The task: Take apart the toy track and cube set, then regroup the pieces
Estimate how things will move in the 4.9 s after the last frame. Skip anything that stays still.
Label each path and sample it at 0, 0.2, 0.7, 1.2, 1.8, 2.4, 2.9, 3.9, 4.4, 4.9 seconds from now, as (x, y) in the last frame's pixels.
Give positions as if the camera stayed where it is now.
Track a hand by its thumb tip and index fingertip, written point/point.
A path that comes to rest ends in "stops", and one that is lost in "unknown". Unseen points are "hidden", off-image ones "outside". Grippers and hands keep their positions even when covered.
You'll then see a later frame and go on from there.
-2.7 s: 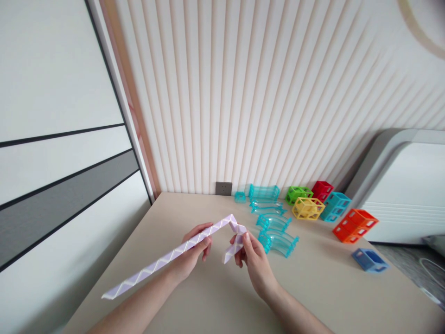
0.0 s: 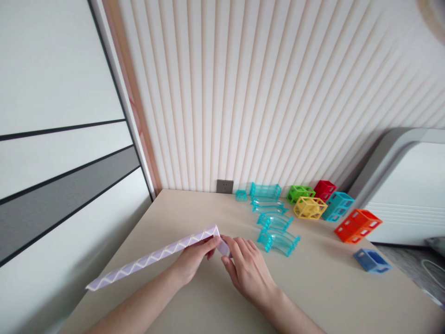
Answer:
purple and white snake puzzle: (174, 248) (178, 247) (174, 247) (176, 245) (180, 238) (192, 226) (190, 234) (176, 237) (177, 238) (187, 244)
left hand: (219, 236)/(219, 246) (216, 237)/(220, 237) (219, 239)/(213, 249) (219, 242)/(217, 246) (218, 239)/(216, 246) (220, 240)/(218, 243) (222, 251)/(221, 245) (215, 236)/(214, 236) (217, 241)/(219, 236) (221, 248)/(225, 241)
right hand: (223, 254)/(221, 242) (221, 259)/(223, 245) (221, 258)/(220, 248) (222, 252)/(224, 263) (234, 236)/(225, 255) (229, 240)/(220, 258) (228, 246)/(223, 277) (236, 233)/(226, 239) (240, 232)/(232, 254) (242, 229)/(234, 242)

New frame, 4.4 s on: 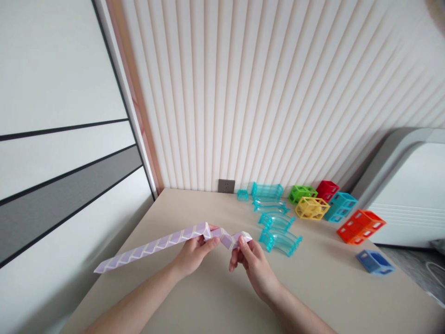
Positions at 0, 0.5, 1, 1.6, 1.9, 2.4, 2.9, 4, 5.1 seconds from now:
purple and white snake puzzle: (179, 238) (189, 243) (189, 245) (185, 238) (189, 238) (190, 233) (198, 239) (196, 233) (185, 239)
left hand: (219, 240)/(221, 235) (222, 248)/(226, 241) (222, 248)/(225, 242) (221, 242)/(222, 243) (216, 237)/(222, 234) (210, 228)/(210, 241) (215, 236)/(213, 255) (213, 230)/(209, 249) (219, 239)/(221, 233)
right hand: (241, 231)/(234, 253) (243, 229)/(235, 242) (246, 233)/(236, 238) (235, 242)/(231, 235) (238, 235)/(234, 238) (242, 234)/(239, 233) (228, 249)/(227, 243) (241, 246)/(232, 235) (227, 245)/(224, 249)

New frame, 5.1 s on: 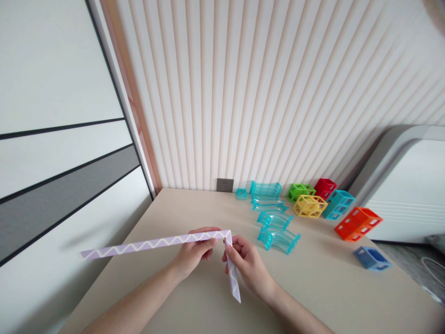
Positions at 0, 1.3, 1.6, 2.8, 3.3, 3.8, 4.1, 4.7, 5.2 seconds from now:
purple and white snake puzzle: (184, 238) (180, 242) (180, 246) (180, 243) (183, 244) (182, 246) (183, 246) (187, 248) (188, 249)
left hand: (218, 238)/(220, 231) (219, 241)/(222, 238) (221, 241)/(224, 238) (218, 240)/(222, 236) (220, 242)/(225, 238) (220, 244)/(226, 239) (221, 244)/(226, 239) (220, 245)/(225, 238) (223, 249)/(228, 239)
right hand: (225, 244)/(223, 247) (231, 240)/(224, 253) (228, 241)/(220, 252) (226, 244)/(228, 232) (231, 242)/(229, 249) (232, 241)/(230, 256) (233, 241)/(232, 257) (237, 235)/(233, 257) (236, 235)/(233, 252)

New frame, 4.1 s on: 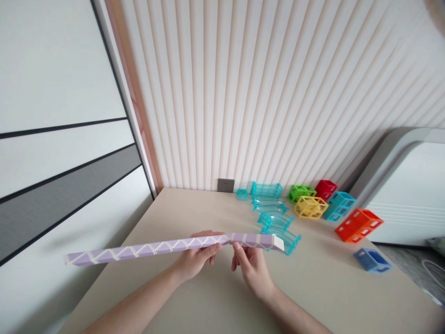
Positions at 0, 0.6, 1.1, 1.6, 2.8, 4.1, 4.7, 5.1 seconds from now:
purple and white snake puzzle: (184, 245) (188, 247) (189, 248) (227, 231) (323, 297) (329, 279) (343, 277) (344, 273)
left hand: (221, 244)/(227, 239) (221, 245)/(225, 238) (224, 249)/(229, 239) (211, 234)/(215, 225) (243, 277)/(238, 270) (256, 268)/(259, 262) (259, 266)/(262, 260) (237, 269)/(241, 238)
right hand: (234, 241)/(232, 257) (237, 236)/(233, 257) (237, 235)/(233, 252) (269, 225)/(263, 247) (373, 298)/(376, 296) (378, 293)/(376, 286) (328, 288)/(315, 277) (240, 254)/(229, 242)

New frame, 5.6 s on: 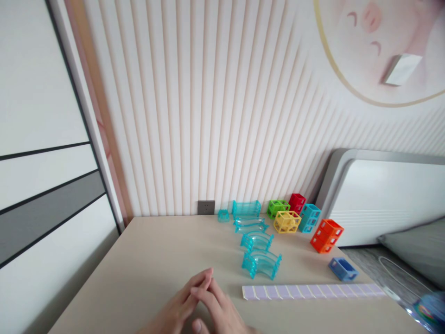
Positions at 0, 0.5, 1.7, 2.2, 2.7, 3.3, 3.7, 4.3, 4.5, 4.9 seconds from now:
teal curved track piece: (261, 265) (261, 265) (261, 265) (261, 265) (261, 265) (261, 265) (261, 265) (254, 266) (252, 265) (228, 264)
teal curved track piece: (263, 257) (263, 257) (263, 257) (263, 257) (263, 257) (263, 257) (263, 257) (255, 257) (253, 255) (229, 255)
teal curved track piece: (262, 262) (262, 262) (262, 262) (262, 262) (262, 262) (262, 262) (262, 262) (255, 261) (253, 260) (229, 259)
left hand: (202, 333)/(205, 278) (202, 329)/(207, 275) (205, 323)/(211, 275) (205, 326)/(211, 274) (198, 297)/(209, 269) (200, 294)/(212, 279) (197, 292)/(210, 277) (198, 293)/(211, 281) (197, 294)/(210, 282) (192, 278)/(201, 261)
right hand: (192, 332)/(190, 290) (200, 311)/(188, 287) (206, 302)/(189, 281) (207, 301)/(189, 281) (223, 269)/(208, 261) (260, 267)/(256, 242) (264, 266)/(255, 245) (265, 270)/(253, 249) (263, 269)/(249, 248) (240, 263)/(226, 250)

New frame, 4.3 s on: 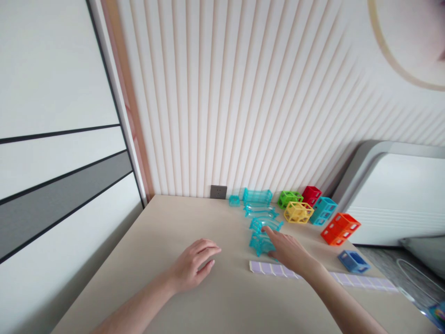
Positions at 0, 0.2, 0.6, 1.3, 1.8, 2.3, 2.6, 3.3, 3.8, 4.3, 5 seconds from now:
teal curved track piece: (263, 247) (260, 246) (236, 242) (197, 234) (195, 231) (183, 222) stops
teal curved track piece: (264, 239) (262, 238) (237, 235) (209, 210) (216, 209) (214, 206) (212, 219) stops
teal curved track piece: (264, 243) (261, 242) (237, 238) (209, 213) (211, 216) (207, 215) (195, 233) (195, 251) stops
teal curved track piece: (266, 225) (266, 225) (266, 225) (266, 225) (266, 225) (266, 225) (266, 225) (266, 225) (266, 225) (260, 229) (221, 243)
teal curved track piece: (266, 222) (266, 222) (266, 222) (266, 222) (266, 222) (266, 222) (266, 222) (266, 222) (266, 222) (261, 225) (216, 225)
left hand: (211, 260)/(223, 252) (211, 260)/(222, 252) (207, 248)/(215, 235) (192, 231)/(193, 215) (189, 234)/(193, 229) (178, 227)/(178, 225) (177, 225)/(175, 223) (181, 227)/(180, 220) stops
right hand: (273, 252)/(262, 233) (271, 251)/(259, 232) (249, 243)/(237, 230) (210, 220)/(214, 213) (218, 214)/(220, 214) (214, 214)/(216, 214) (209, 243)/(199, 224) (217, 244)/(204, 230) (268, 227)/(262, 213) (265, 233)/(257, 218) (215, 232)/(212, 220)

